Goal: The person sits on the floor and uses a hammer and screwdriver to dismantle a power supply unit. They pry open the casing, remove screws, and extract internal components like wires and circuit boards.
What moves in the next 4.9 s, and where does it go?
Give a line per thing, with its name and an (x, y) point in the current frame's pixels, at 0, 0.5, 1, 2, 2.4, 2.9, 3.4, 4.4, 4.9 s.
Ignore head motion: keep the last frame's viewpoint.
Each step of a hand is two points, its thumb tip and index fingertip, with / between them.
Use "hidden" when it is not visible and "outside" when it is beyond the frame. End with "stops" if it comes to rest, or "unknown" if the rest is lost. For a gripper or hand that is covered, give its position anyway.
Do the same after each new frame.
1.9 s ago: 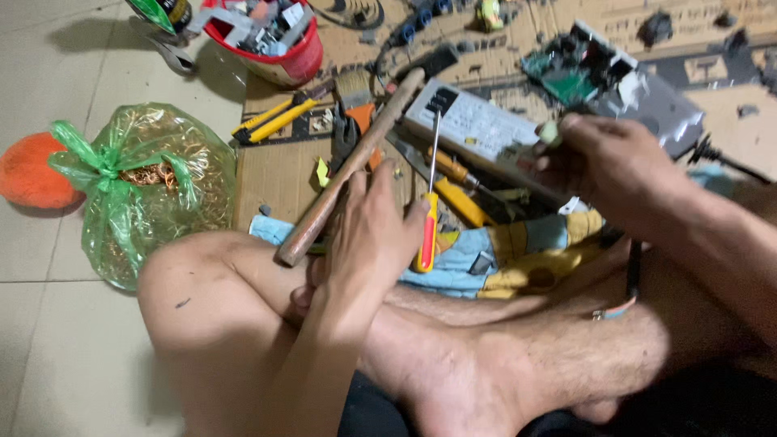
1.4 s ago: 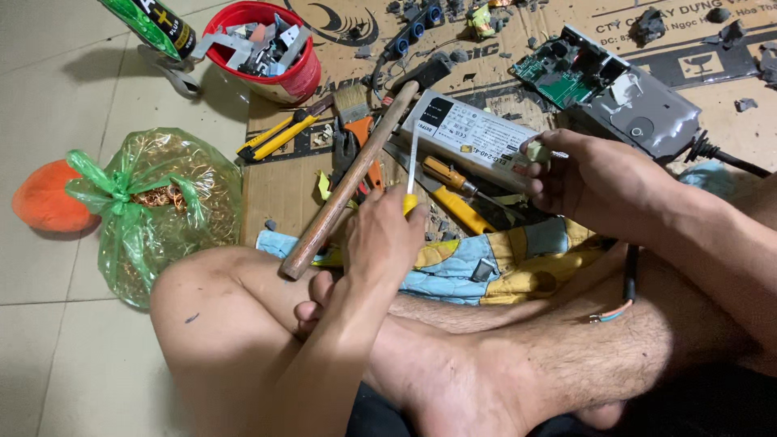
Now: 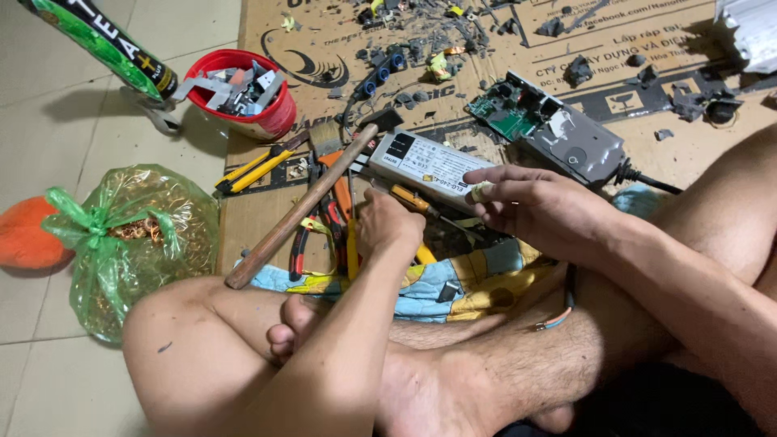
yellow-handled knife: (410, 238) (390, 238) (402, 239) (431, 239) (428, 239) (427, 241) (431, 248) (405, 260) (434, 250)
small tape-wrapped coil: (481, 192) (470, 190) (471, 198) (464, 202) (462, 207) (467, 207) (466, 200) (474, 190) (471, 199)
left hand: (414, 221)/(380, 206) (398, 214)/(410, 217) (442, 204)/(450, 215) (460, 223)/(460, 193) (458, 226)/(453, 190) (454, 225)/(459, 198) (448, 211)/(452, 185) (426, 213)/(416, 179) (452, 217)/(460, 194)
right hand: (482, 188)/(468, 180) (473, 186)/(462, 182) (480, 200)/(470, 191) (476, 203)/(460, 194) (473, 204)/(463, 198) (475, 200)/(471, 204) (477, 199)/(463, 186) (483, 189)/(476, 180) (478, 189)/(476, 187)

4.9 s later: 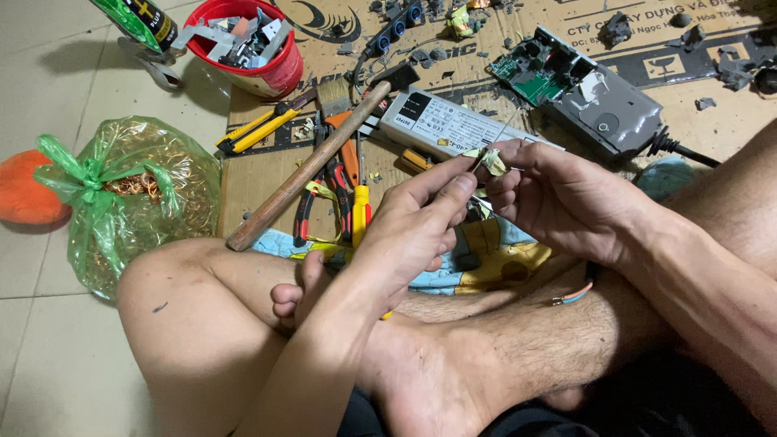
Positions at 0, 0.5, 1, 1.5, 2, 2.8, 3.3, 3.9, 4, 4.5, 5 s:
yellow-handled knife: (447, 215) (438, 219) (421, 223) (410, 226) (377, 222) (345, 265) (345, 276) (370, 280) (372, 277) (383, 281) (383, 264)
small tape-wrapped coil: (490, 160) (493, 157) (483, 173) (475, 173) (385, 131) (375, 157) (374, 192) (396, 215) (399, 212) (405, 228) (403, 208)
left hand: (470, 178)/(478, 155) (466, 173)/(470, 148) (442, 171)/(439, 152) (418, 169)/(428, 160) (379, 151)/(387, 173) (350, 191)/(352, 208) (352, 209)/(367, 203) (374, 237)/(391, 212) (379, 235)/(395, 212) (385, 239)/(399, 225) (386, 216)/(399, 203)
right hand: (499, 150)/(497, 147) (506, 142)/(493, 145) (484, 166)/(481, 181) (492, 167)/(464, 158) (393, 133)/(389, 138) (380, 135)/(383, 154) (372, 179)/(379, 173) (400, 208)/(406, 204) (404, 208)/(409, 203) (407, 223)/(409, 220) (408, 202)/(407, 202)

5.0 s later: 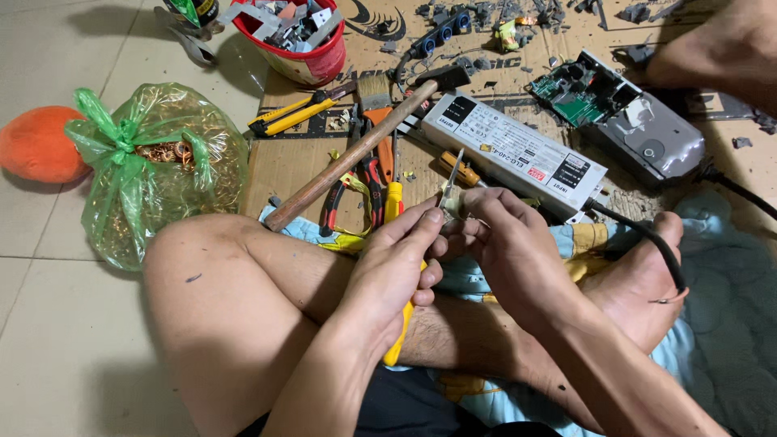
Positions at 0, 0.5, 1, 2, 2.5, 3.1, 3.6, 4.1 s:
yellow-handled knife: (424, 259) (422, 247) (423, 248) (433, 241) (439, 246) (436, 263) (456, 270) (462, 280)
small tape-wrapped coil: (453, 204) (462, 202) (455, 204) (484, 184) (481, 193) (468, 200) (477, 184) hidden
left hand: (437, 210)/(444, 200) (432, 203)/(448, 198) (439, 200)/(444, 191) (456, 187)/(450, 172) (468, 205)/(472, 180) (458, 210)/(459, 186) (466, 210)/(493, 215) (477, 219)/(482, 172)
right hand: (461, 198)/(456, 198) (466, 186)/(453, 193) (465, 201)/(461, 192) (500, 186)/(490, 172) (487, 197)/(483, 183) (469, 203)/(474, 196) (490, 177)/(490, 177) (488, 166)/(495, 187)

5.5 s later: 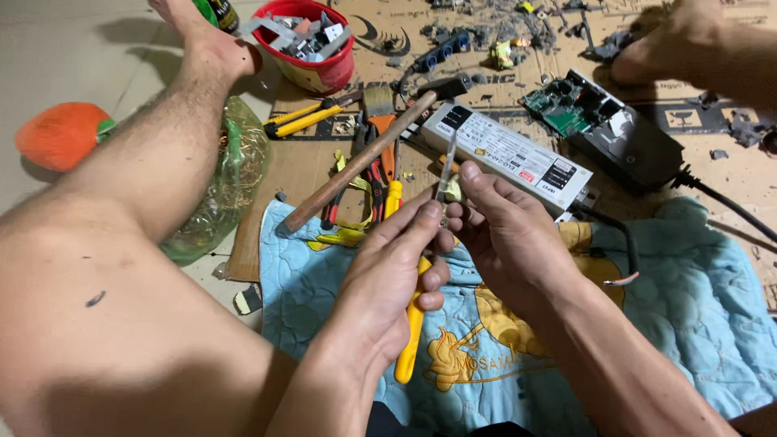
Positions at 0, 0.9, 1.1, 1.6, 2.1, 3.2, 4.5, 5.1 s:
yellow-handled knife: (425, 257) (439, 241) (436, 246) (438, 223) (457, 225) (444, 241) (447, 245) (441, 238)
small tape-wrapped coil: (453, 191) hidden hidden (488, 154) (487, 172) (468, 187) (474, 191) (484, 184)
left hand: (439, 207)/(452, 194) (455, 189)/(469, 176) (454, 181)/(462, 162) (473, 160)/(481, 137) (480, 198)/(476, 163) (457, 194)/(465, 183) (461, 201)/(470, 185) (457, 183)/(472, 194)
right hand: (465, 169)/(454, 191) (468, 155)/(449, 159) (471, 160)/(455, 153) (497, 156)/(478, 148) (494, 173)/(475, 170) (476, 188)/(473, 180) (471, 191)/(466, 186) (492, 183)/(480, 171)

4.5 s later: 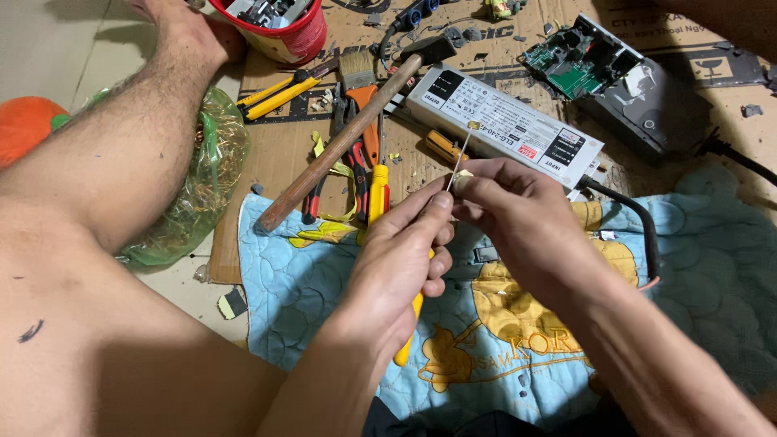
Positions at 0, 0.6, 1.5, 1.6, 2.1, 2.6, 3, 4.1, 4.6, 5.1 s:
yellow-handled knife: (433, 246) (424, 242) (413, 231) (415, 231) (414, 230) (426, 238) (437, 230) (414, 237) (441, 229) (438, 228)
small tape-wrapped coil: (463, 181) (473, 172) (467, 174) (467, 174) (468, 172) (465, 172) (466, 175) (468, 158) (477, 176) (474, 185)
left hand: (446, 198)/(457, 174) (439, 177)/(458, 187) (434, 203)/(456, 181) (438, 203)/(461, 181) (436, 201)/(458, 181) (438, 181)/(458, 170) (448, 193)/(460, 170) (427, 171)/(444, 168) (459, 187)/(467, 153) (453, 194)/(468, 173)
right hand: (459, 182)/(453, 175) (482, 172)/(469, 156) (473, 174)/(463, 163) (472, 174)/(462, 164) (464, 192)/(456, 166) (471, 173)/(464, 166) (469, 175)/(469, 170) (485, 162)/(483, 149) (492, 149)/(486, 204) (480, 152)/(463, 203)

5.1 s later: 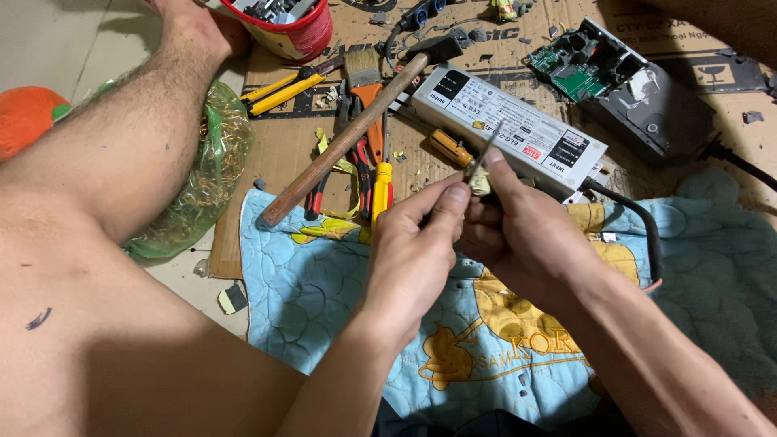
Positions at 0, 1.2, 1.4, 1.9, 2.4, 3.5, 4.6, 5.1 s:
yellow-handled knife: (443, 225) (435, 233) (431, 242) (420, 237) (422, 237) (399, 219) (430, 219) (432, 232)
small tape-wrapped coil: (480, 182) (467, 185) (455, 184) (457, 189) (450, 191) (468, 207) (470, 163) (463, 165)
left hand: (460, 190)/(475, 170) (445, 188)/(460, 169) (443, 182)/(458, 187) (432, 176)/(438, 194) (432, 179)/(445, 191) (403, 161)/(412, 172) (451, 171)/(442, 146) (449, 176)/(451, 159)
right hand: (487, 149)/(469, 200) (475, 159)/(455, 190) (463, 183)/(461, 185) (459, 197)/(451, 171) (454, 195)/(446, 186) (473, 197)/(468, 186) (480, 164)/(468, 155) (471, 167)/(470, 171)

